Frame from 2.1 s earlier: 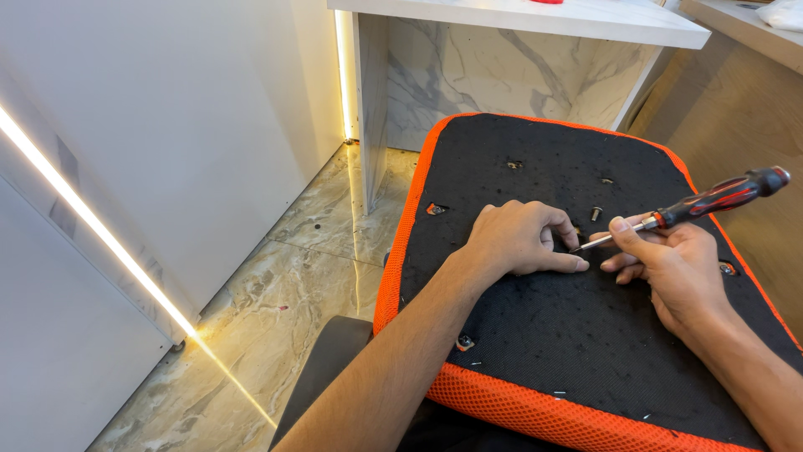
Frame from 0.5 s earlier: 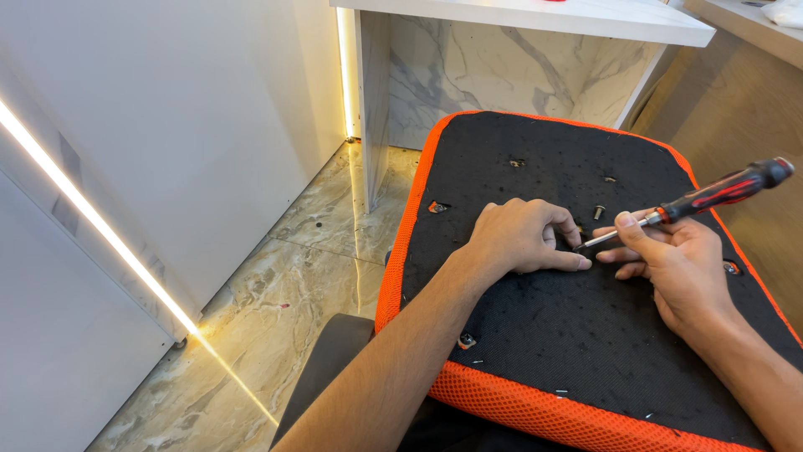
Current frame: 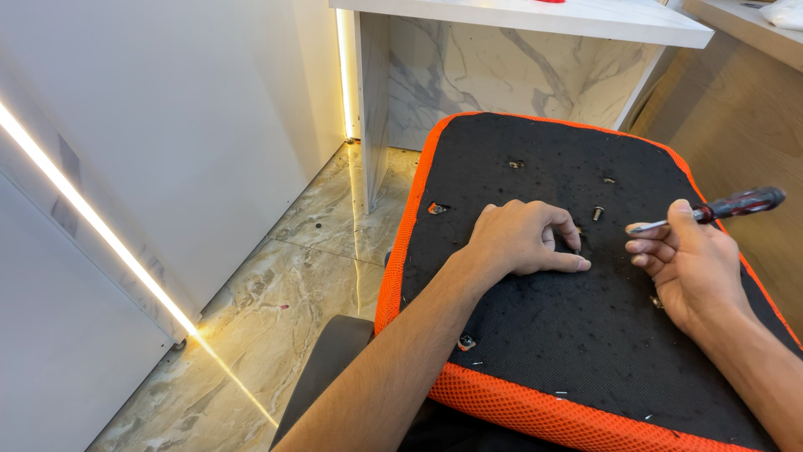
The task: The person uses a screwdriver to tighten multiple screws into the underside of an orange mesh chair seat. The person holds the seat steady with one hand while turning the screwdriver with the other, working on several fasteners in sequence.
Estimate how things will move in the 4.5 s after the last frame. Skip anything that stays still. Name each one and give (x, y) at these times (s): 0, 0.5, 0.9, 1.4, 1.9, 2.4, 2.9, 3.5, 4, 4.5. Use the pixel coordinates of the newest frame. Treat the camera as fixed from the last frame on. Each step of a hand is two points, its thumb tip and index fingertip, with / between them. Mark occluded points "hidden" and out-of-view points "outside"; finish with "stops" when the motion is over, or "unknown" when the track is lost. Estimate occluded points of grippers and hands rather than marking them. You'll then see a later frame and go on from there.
red and black screwdriver: (713, 211) (691, 207) (705, 203) (691, 199) (681, 195) (693, 202) (677, 189) (688, 199) (698, 205) (692, 201)
right hand: (681, 198)/(663, 217) (677, 196)/(648, 193) (622, 215)/(610, 224) (608, 221)/(598, 228) (601, 230)/(594, 236) (607, 227)/(597, 235) (604, 227)/(593, 239) stops

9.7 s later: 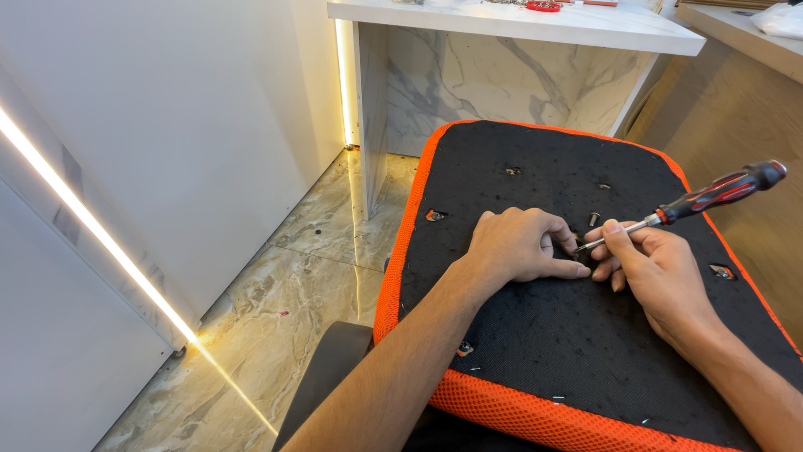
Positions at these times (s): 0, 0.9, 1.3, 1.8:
red and black screwdriver: (685, 207) (670, 200) (674, 201) (686, 208)

